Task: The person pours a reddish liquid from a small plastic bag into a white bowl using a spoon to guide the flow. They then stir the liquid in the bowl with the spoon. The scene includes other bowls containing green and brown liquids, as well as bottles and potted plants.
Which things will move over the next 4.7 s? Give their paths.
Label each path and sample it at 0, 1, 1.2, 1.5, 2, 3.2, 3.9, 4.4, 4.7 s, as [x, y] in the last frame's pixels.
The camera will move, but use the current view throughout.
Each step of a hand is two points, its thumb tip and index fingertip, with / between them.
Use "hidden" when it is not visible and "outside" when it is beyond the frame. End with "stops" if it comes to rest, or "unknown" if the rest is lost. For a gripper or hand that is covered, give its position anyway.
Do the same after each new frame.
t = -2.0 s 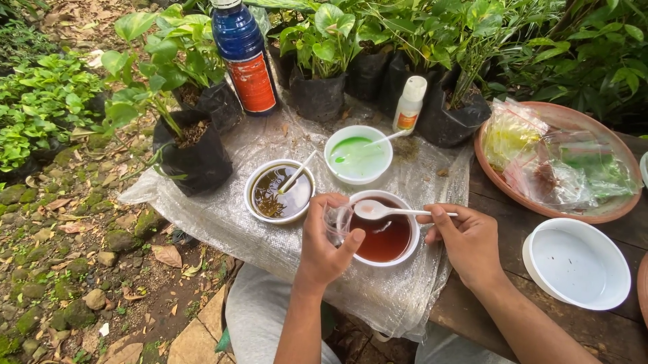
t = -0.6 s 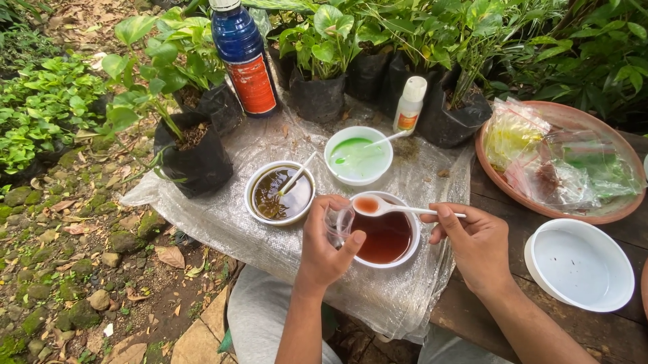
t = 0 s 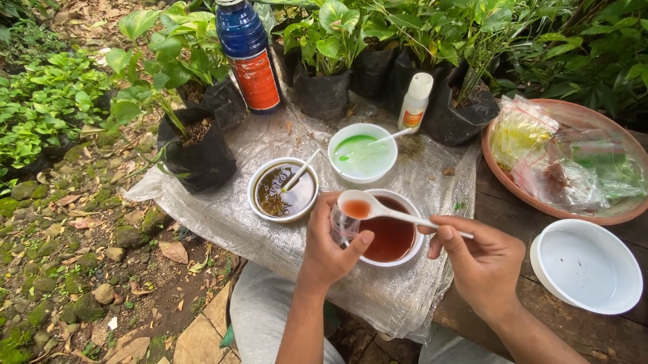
white plastic spoon: [397, 215] [413, 208] [406, 217] [401, 225] [398, 223] [393, 221] [400, 200] [380, 203] [379, 207]
right hand: [440, 231]/[433, 216] [451, 205]/[438, 208] [436, 213]/[434, 212] [466, 219]/[468, 193] outside [437, 222]/[432, 220] [452, 198]/[447, 200] [433, 209]/[427, 209] [432, 210]/[427, 210]

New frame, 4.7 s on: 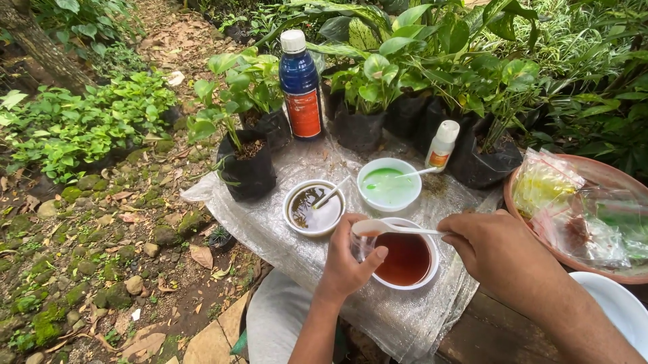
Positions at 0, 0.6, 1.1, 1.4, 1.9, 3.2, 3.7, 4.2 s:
white plastic spoon: [397, 230] [419, 222] [419, 245] [420, 244] [419, 245] [414, 218] [394, 227] [396, 232]
right hand: [444, 238]/[440, 237] [470, 228]/[467, 235] [464, 248]/[464, 252] [462, 249]/[462, 253] [461, 249]/[460, 254] [460, 228]/[457, 229] [440, 237]/[435, 238] [442, 238]/[440, 241]

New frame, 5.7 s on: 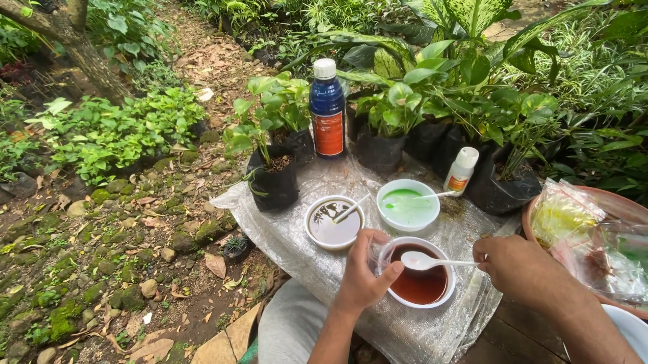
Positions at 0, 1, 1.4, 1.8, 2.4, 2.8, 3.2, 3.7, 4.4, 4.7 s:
white plastic spoon: [439, 262] [438, 262] [438, 262] [437, 248] [411, 243] [413, 249] [440, 244] [437, 262] stops
right hand: [487, 267]/[486, 272] [488, 267]/[483, 274] [488, 268]/[485, 274] [486, 254]/[489, 264] [457, 253]/[459, 259] [458, 254]/[460, 265] [489, 253]/[499, 266] [475, 270]/[479, 270] [472, 271]/[474, 270] [491, 264]/[485, 274]

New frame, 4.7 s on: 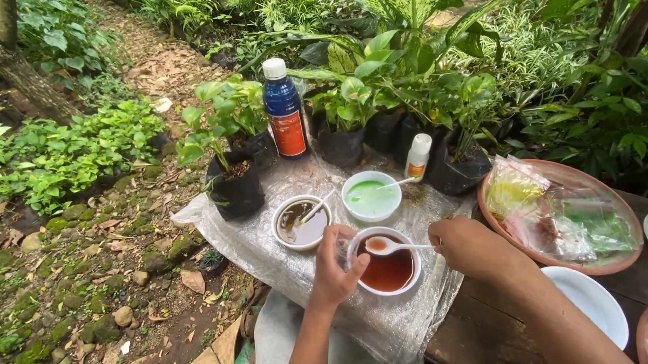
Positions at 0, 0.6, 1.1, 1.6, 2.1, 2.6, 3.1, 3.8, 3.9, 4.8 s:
white plastic spoon: [401, 246] [404, 248] [407, 245] [408, 233] [385, 232] [376, 237] [377, 240] [404, 235] [406, 245] [400, 246]
right hand: [450, 245]/[446, 255] [447, 249]/[445, 256] [453, 244]/[450, 253] [453, 238]/[457, 248] [431, 240]/[426, 242] [421, 245]/[422, 248] [422, 249]/[424, 249] [449, 239]/[460, 252] [452, 249]/[457, 257] [446, 251]/[443, 259]

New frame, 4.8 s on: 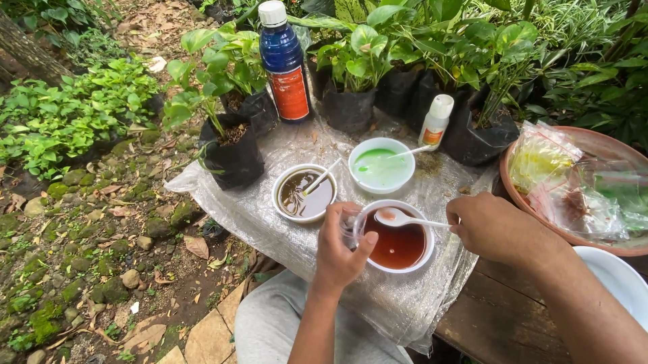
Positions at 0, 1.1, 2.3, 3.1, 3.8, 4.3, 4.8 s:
white plastic spoon: [412, 220] [397, 202] [420, 220] [414, 222] [417, 218] [415, 211] [391, 207]
right hand: [463, 227]/[459, 235] [450, 216]/[449, 219] [469, 224]/[473, 230] [467, 225]/[464, 232] [464, 223]/[470, 229] [471, 219]/[472, 225] [442, 218]/[446, 224]

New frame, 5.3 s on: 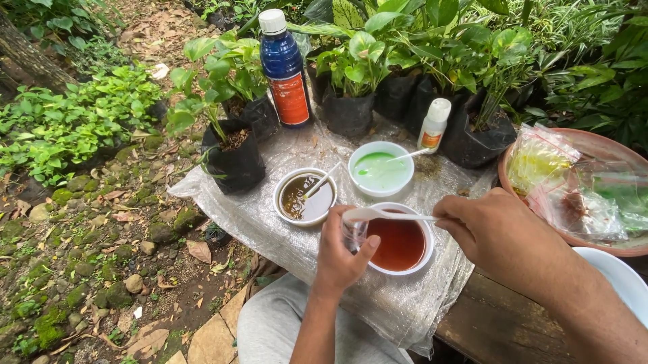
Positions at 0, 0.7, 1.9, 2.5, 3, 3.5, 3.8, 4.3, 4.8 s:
white plastic spoon: [390, 215] [417, 222] [415, 216] [386, 215] [384, 217] [411, 215] [410, 226] stops
right hand: [439, 221]/[444, 227] [479, 228]/[469, 234] [469, 222]/[473, 229] [436, 221]/[446, 229] [431, 227]/[438, 231] [462, 218]/[469, 228] [457, 225]/[460, 232] [458, 224]/[457, 234] [456, 226]/[456, 234]

